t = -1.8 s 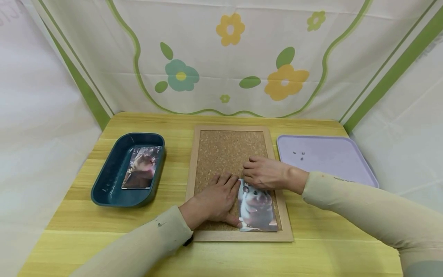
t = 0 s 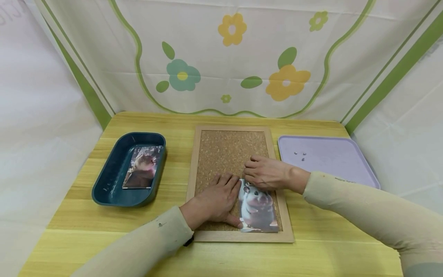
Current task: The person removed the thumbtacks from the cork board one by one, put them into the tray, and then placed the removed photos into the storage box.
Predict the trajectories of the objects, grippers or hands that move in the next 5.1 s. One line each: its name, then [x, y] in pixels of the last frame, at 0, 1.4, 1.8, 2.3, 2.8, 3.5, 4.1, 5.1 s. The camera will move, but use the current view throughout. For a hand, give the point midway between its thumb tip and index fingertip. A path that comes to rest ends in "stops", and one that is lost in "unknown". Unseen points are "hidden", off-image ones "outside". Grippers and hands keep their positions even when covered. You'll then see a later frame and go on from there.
right hand: [250, 181] [253, 178] [258, 175] [270, 167] [294, 159] [320, 155] [319, 157] [308, 164]

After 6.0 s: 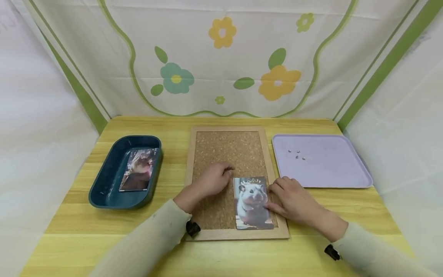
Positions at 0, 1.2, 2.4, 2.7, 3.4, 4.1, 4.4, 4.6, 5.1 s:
photo of white hamster with crown: [253, 202] [253, 202] [253, 203] [248, 196] [246, 197] [231, 177] [225, 170] [224, 171] [220, 170]
left hand: [233, 171] [231, 166] [238, 187] [235, 183] [236, 190] [219, 171] [213, 166] [213, 165] [208, 163]
right hand: [268, 199] [267, 204] [267, 204] [265, 207] [262, 209] [265, 207] [265, 207] [265, 207] [264, 203]

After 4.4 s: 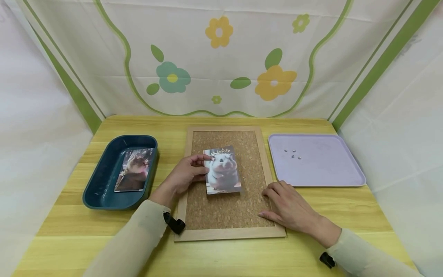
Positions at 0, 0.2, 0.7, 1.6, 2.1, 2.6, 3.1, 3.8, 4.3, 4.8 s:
photo of white hamster with crown: [222, 170] [221, 171] [217, 169] [207, 164] [195, 163] [193, 163] [187, 163] [146, 154] [130, 157] [126, 163]
left hand: [210, 166] [210, 165] [205, 163] [192, 156] [181, 154] [178, 154] [174, 153] [133, 145] [114, 149] [113, 154]

